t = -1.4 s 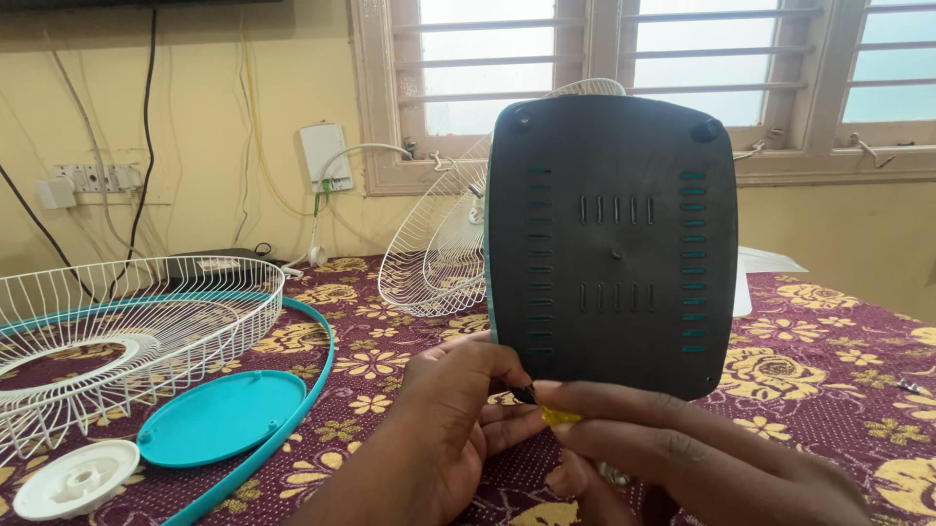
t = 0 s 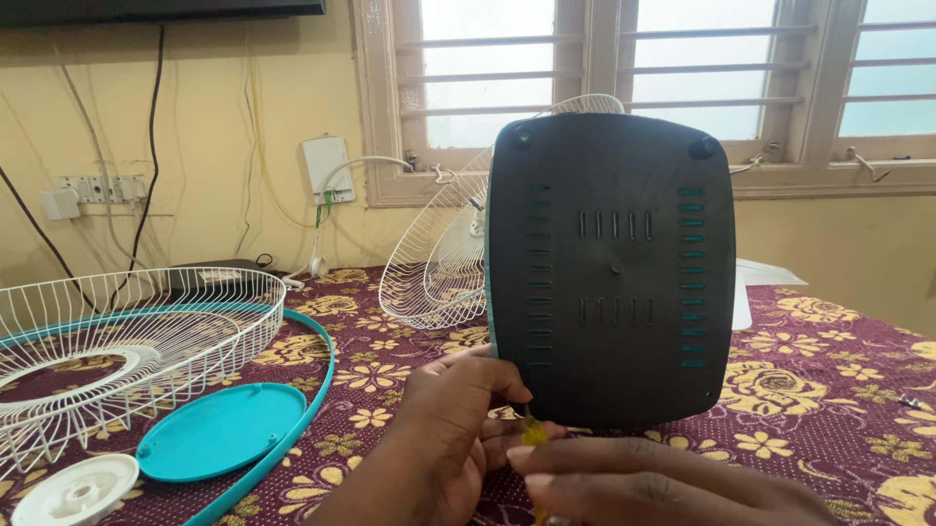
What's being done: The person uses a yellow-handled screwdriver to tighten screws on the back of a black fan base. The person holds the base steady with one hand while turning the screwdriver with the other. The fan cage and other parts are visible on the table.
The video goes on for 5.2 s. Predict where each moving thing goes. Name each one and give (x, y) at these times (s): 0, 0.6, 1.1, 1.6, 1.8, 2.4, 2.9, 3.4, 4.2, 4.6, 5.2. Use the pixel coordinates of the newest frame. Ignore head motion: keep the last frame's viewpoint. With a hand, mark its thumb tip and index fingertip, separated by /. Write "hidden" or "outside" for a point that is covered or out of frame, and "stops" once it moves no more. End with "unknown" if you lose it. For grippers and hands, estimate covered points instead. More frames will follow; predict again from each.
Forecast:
yellow-handled screwdriver: (540, 459) (578, 465) (585, 468) (546, 480) (541, 476) (558, 450) (565, 463) (582, 469) (603, 461) (601, 463) (578, 463)
left hand: (522, 381)/(534, 366) (521, 386)/(528, 369) (522, 379)/(519, 366) (518, 384)/(521, 370) (523, 384)/(529, 365) (525, 378)/(531, 358) (524, 383)/(530, 362) (515, 359)/(528, 361) (477, 306)/(522, 346) stops
right hand: outside/(542, 480) (625, 495)/(645, 506) (567, 501)/(588, 475) (581, 521)/(574, 505) (581, 521)/(588, 519) outside/(575, 485) (584, 481)/(599, 467) (600, 508)/(586, 487) (569, 479)/(615, 486) (569, 493)/(608, 490) (595, 500)/(590, 443)

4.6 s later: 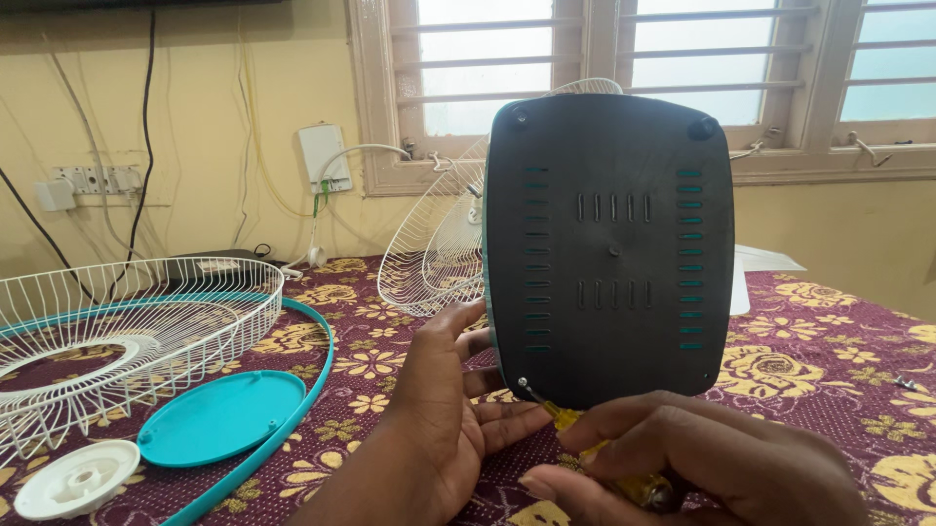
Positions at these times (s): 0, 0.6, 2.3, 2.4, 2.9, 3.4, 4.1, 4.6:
yellow-handled screwdriver: (595, 447) (573, 448) hidden hidden (876, 286) (761, 401) (620, 450) (613, 444)
fan body with black base: (611, 251) (607, 255) (613, 267) stops
small silver screw: (522, 381) (518, 385) hidden hidden (517, 403) stops
left hand: (474, 294)/(522, 335) (478, 292)/(520, 336) (558, 393)/(501, 360) (555, 392)/(490, 339) (550, 430)/(442, 368) (492, 400)/(533, 418) (426, 416)/(515, 423) (429, 413)/(525, 414)
right hand: (563, 477)/(602, 473) (590, 483)/(585, 428) (923, 261)/outside (888, 277)/(931, 296) (895, 284)/(875, 272) (823, 323)/(689, 340) (619, 455)/(649, 448) (598, 442)/(618, 426)

